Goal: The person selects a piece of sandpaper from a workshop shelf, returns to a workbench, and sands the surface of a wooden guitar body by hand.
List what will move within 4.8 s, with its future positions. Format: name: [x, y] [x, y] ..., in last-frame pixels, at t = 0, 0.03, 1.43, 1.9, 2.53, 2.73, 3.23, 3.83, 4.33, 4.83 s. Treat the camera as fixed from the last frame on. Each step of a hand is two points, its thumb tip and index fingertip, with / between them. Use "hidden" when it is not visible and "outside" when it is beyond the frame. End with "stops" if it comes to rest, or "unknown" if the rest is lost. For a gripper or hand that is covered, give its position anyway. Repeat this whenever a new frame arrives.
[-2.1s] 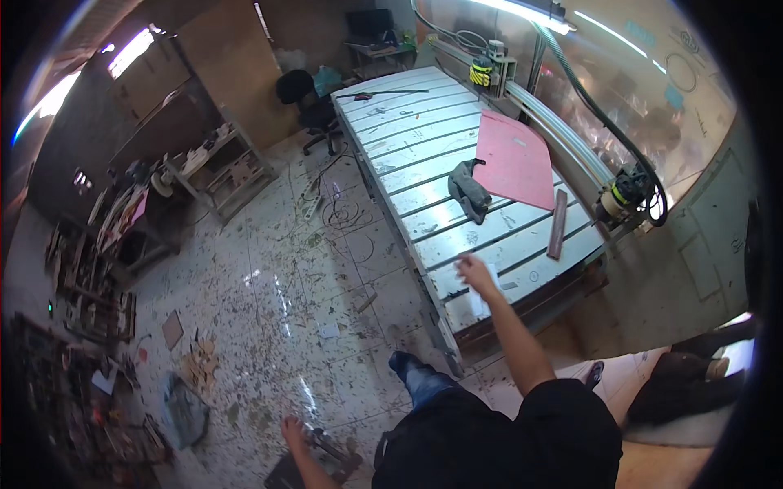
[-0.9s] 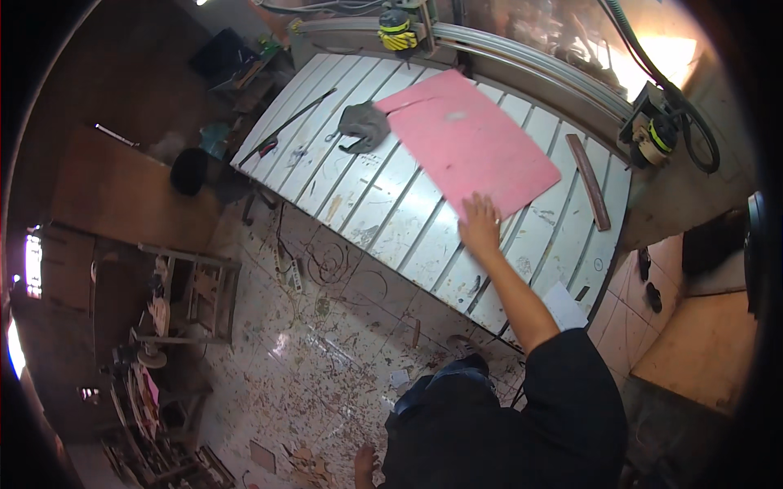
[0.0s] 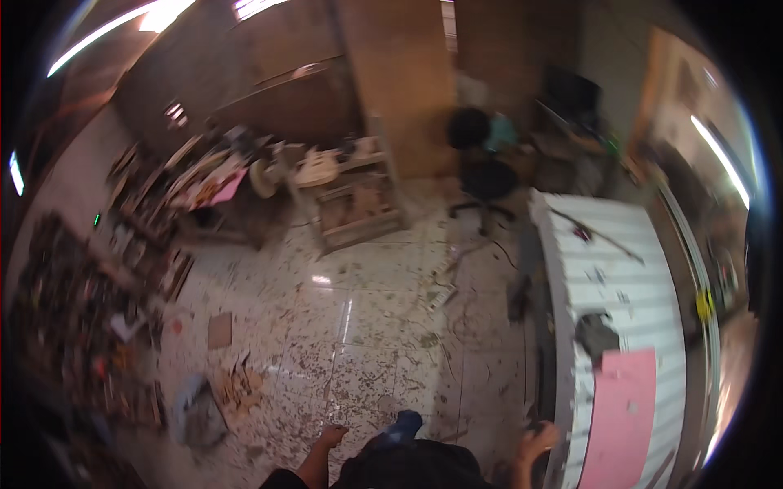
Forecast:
small white sanding block: hidden hidden [233, 164] [233, 164] [236, 165] [236, 168] [219, 188] [218, 197] [203, 196] [204, 203]
left hand: [348, 427]/[345, 430] [347, 424]/[343, 428] [243, 329]/[245, 335] [190, 248]/[192, 251] [177, 247]/[177, 247] [191, 220]/[191, 221] [208, 205]/[207, 208] [210, 199]/[210, 208] [201, 186]/[206, 190] [227, 174]/[235, 174]
right hand: [530, 435]/[539, 426] [517, 426]/[525, 414] [244, 223]/[247, 229] [241, 200]/[241, 204] [243, 174]/[247, 169] [244, 177]/[249, 171] [234, 190]/[233, 196] [228, 199]/[236, 206] [214, 194]/[221, 200] [225, 198]/[234, 206]

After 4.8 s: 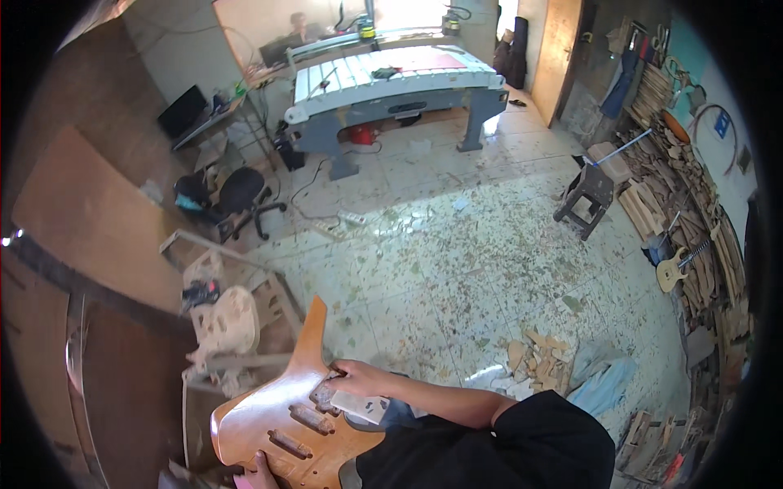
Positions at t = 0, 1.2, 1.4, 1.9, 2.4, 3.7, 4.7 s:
dark gray cloth: [384, 73] [384, 73] [384, 73] [384, 68] [349, 78] stops
varnished wooden guitar body: [288, 422] [401, 107] [405, 94] [435, 75] [446, 68] [432, 71] [427, 82]
small white sanding block: [360, 405] [439, 100] [434, 86] [454, 68] [465, 62] [454, 63] [450, 74]
left hand: [260, 451]/[255, 451] [372, 118]/[375, 129] [381, 102]/[384, 113] [397, 76]/[395, 83] [389, 76]/[386, 72] [404, 86]/[395, 80] [399, 85]/[397, 87]
right hand: [325, 387]/[331, 378] [433, 109]/[429, 118] [427, 95]/[425, 104] [460, 77]/[458, 80] [469, 72]/[466, 74] [455, 73]/[456, 76] [447, 79]/[451, 88]

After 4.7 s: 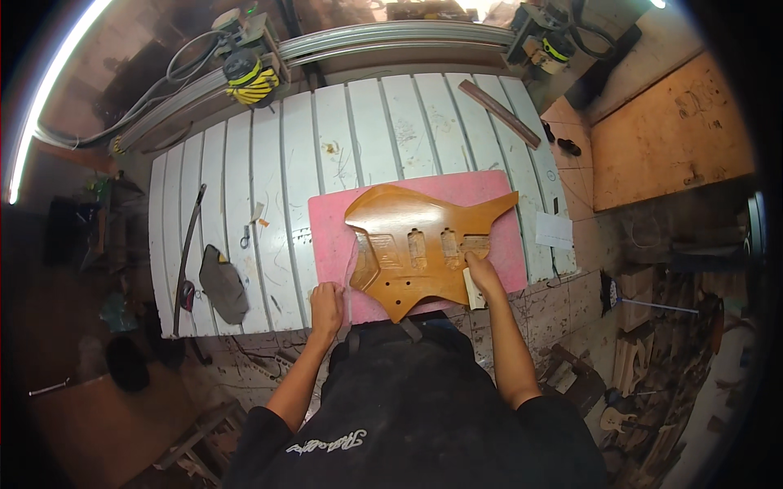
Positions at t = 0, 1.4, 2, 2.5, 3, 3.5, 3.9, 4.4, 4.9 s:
varnished wooden guitar body: [416, 248] [413, 233] hidden hidden hidden hidden hidden hidden hidden
small white sanding block: [473, 289] [468, 434] [493, 415] [547, 444] [434, 455] outside outside outside outside
left hand: [341, 288]/[337, 289] [483, 261]/[471, 214] [455, 302]/[462, 284] [549, 382]/[550, 371] [583, 436]/[582, 431] [526, 481]/[528, 474] outside outside outside
right hand: [467, 254]/[467, 260] [483, 411]/[480, 420] [512, 407]/[503, 405] [557, 445]/[560, 439] [435, 462]/[435, 455] outside outside outside outside

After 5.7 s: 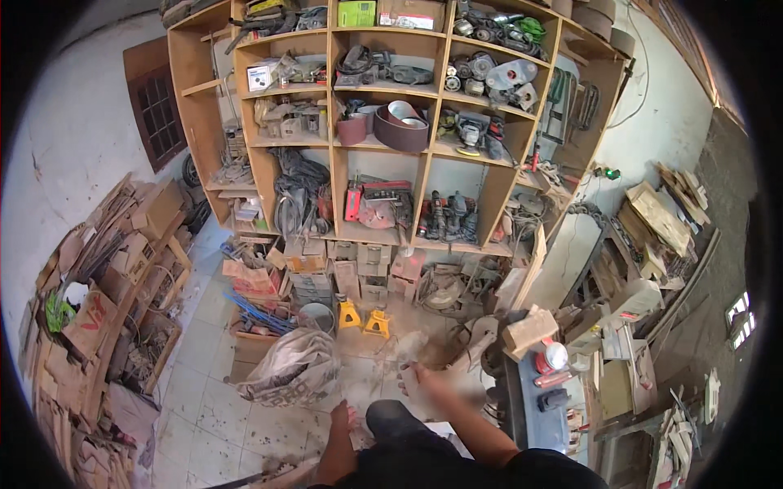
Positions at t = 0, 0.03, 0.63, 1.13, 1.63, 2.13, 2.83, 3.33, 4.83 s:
small white sanding block: [412, 373] [410, 369] [414, 304] [416, 257] hidden hidden hidden hidden hidden
loose reddish sandpaper roll: [404, 114] [404, 114] [404, 114] [399, 121] [390, 109] [377, 115] [416, 117] [411, 112] [404, 121]
left hand: [346, 399]/[349, 403] [343, 398]/[347, 402] [372, 201]/[373, 206] [410, 133]/[402, 134] [376, 117]/[374, 119] [362, 138]/[361, 137] [397, 137]/[395, 134] [399, 138]/[400, 126] [368, 117]/[368, 116]
right hand: [409, 365]/[399, 376] [407, 359]/[397, 369] [398, 291]/[392, 296] [419, 254]/[412, 256] [435, 154]/[431, 156] [391, 118]/[409, 101] [442, 119]/[449, 117] [413, 126]/[431, 108] [407, 142]/[412, 138]

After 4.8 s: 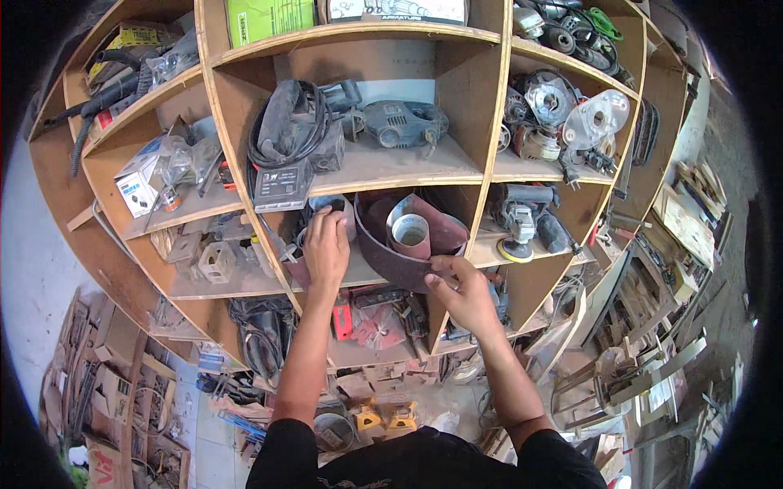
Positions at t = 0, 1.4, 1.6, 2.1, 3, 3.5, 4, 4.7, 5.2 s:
80-grit sandpaper roll: [333, 215] [401, 325] [407, 322] [389, 358] [420, 356] [403, 314] [333, 245] [337, 234] [337, 234]
coiled maroon sandpaper roll: [300, 259] [300, 259] [300, 259] [300, 259] [320, 252] [324, 287] [291, 339] [319, 340] [316, 267]
left hand: [341, 222]/[339, 218] [325, 342]/[345, 322] [335, 348]/[349, 335] [392, 356]/[372, 326] [346, 270]/[321, 245] [335, 308]/[326, 306] [305, 360]/[299, 364] [340, 360]/[318, 361] [338, 282]/[315, 273]
right hand: [431, 279]/[436, 263] [451, 283]/[444, 293] [467, 279]/[457, 289] [414, 370]/[418, 351] [428, 375]/[442, 339] [409, 336]/[441, 294] [341, 261]/[353, 235] [337, 349]/[344, 308] [426, 249]/[440, 220]

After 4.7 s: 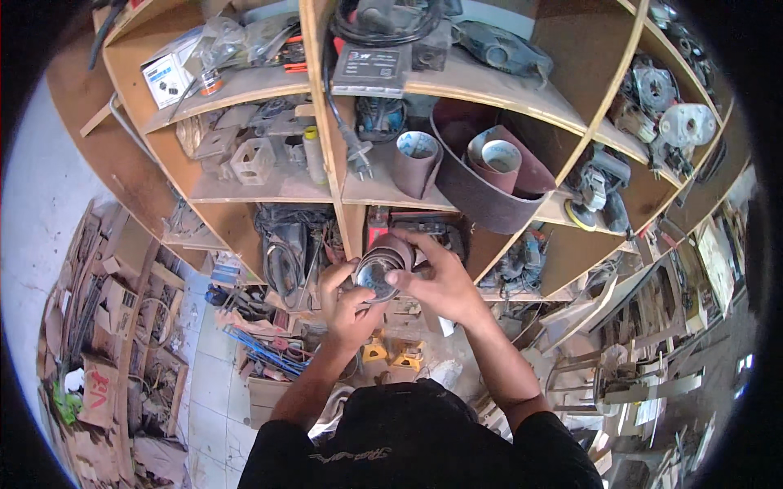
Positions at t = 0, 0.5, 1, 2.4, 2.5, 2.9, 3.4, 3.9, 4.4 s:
loose reddish sandpaper roll: [500, 161] [501, 158] [518, 162] [516, 166] [516, 167] [530, 174] stops
coiled maroon sandpaper roll: [383, 265] [389, 177] [385, 158] [408, 146] stops
240-grit sandpaper roll: [458, 138] [458, 138] [458, 138] [463, 140] [465, 137] [484, 164] [473, 175] [476, 181] [466, 184]
left hand: [386, 290]/[365, 289] [400, 200]/[376, 185] [387, 188]/[374, 168] [461, 154]/[449, 132] [463, 174]/[462, 160] [476, 221]/[492, 214] [461, 209]/[466, 181] [476, 157]/[466, 115] [452, 139]/[461, 105]
right hand: [391, 278]/[404, 231] [515, 185]/[536, 160] [537, 184]/[544, 181] [516, 197]/[531, 202] [515, 195]/[530, 201] [530, 209]/[545, 180] [514, 244]/[514, 232] [500, 248]/[501, 238] [495, 244]/[496, 234]

